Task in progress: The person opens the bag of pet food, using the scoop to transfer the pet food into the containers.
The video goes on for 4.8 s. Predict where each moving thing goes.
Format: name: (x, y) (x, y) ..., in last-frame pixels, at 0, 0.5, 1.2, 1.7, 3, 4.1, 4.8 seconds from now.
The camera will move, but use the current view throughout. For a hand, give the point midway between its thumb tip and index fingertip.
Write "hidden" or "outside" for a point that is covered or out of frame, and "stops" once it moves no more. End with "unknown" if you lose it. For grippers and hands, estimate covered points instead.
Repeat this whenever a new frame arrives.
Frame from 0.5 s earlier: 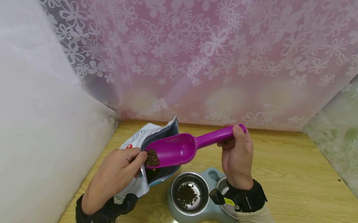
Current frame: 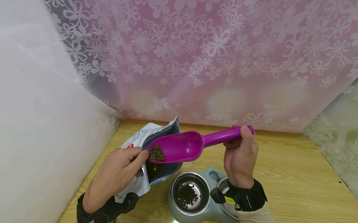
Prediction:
purple plastic scoop: (195, 144) (212, 143) (245, 161) (242, 167) (220, 180) (183, 161) (181, 163)
right hand: (241, 127) (259, 127) (289, 140) (280, 145) (254, 179) (219, 153) (209, 152)

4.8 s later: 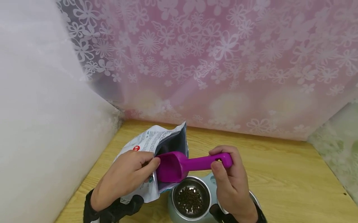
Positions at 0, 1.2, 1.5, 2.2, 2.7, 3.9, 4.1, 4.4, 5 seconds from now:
purple plastic scoop: (186, 165) (184, 166) (184, 166) (179, 163) (175, 164) (172, 169) (170, 170) (171, 171) (167, 172)
right hand: (215, 156) (211, 157) (209, 157) (199, 158) (183, 165) (173, 174) (173, 174) (173, 174) (174, 171)

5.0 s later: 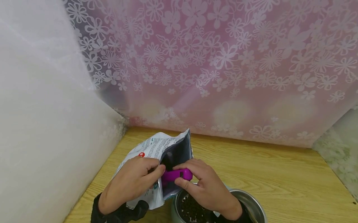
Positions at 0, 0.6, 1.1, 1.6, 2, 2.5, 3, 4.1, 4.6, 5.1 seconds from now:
purple plastic scoop: (170, 177) (168, 173) (176, 167) (187, 163) (194, 162) (200, 159) stops
left hand: (162, 173) (156, 168) stops
right hand: (177, 175) (186, 165) (205, 153) (222, 147) (234, 145) (244, 144) (243, 145) stops

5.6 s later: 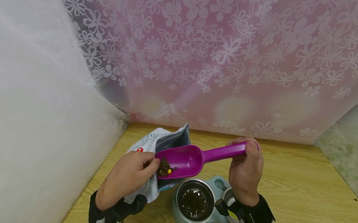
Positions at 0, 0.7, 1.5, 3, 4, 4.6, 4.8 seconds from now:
purple plastic scoop: (199, 158) (211, 153) hidden hidden (187, 164) (184, 166) (184, 166)
right hand: (245, 143) (256, 138) unknown

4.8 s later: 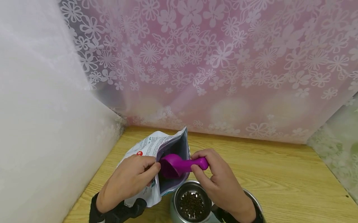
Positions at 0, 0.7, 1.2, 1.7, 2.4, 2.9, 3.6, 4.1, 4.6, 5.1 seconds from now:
purple plastic scoop: (180, 165) (171, 170) (176, 168) (175, 169) (173, 174) (173, 170) (189, 163) (197, 160) (203, 161) (204, 161)
right hand: (194, 162) (174, 177) (179, 172) (178, 171) (181, 170) (195, 153) (221, 139) (234, 135) (241, 133) (244, 133)

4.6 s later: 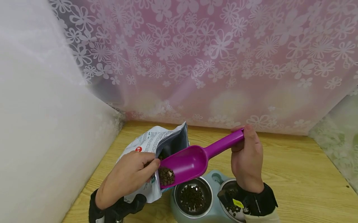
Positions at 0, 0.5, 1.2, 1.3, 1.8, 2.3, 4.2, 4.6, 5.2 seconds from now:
purple plastic scoop: (201, 157) (203, 156) (207, 157) (208, 158) (208, 159) (211, 160) (303, 177) (291, 177) (248, 155)
right hand: (241, 127) (244, 127) (249, 128) (249, 128) (251, 128) (252, 127) (351, 147) (328, 154) (273, 154)

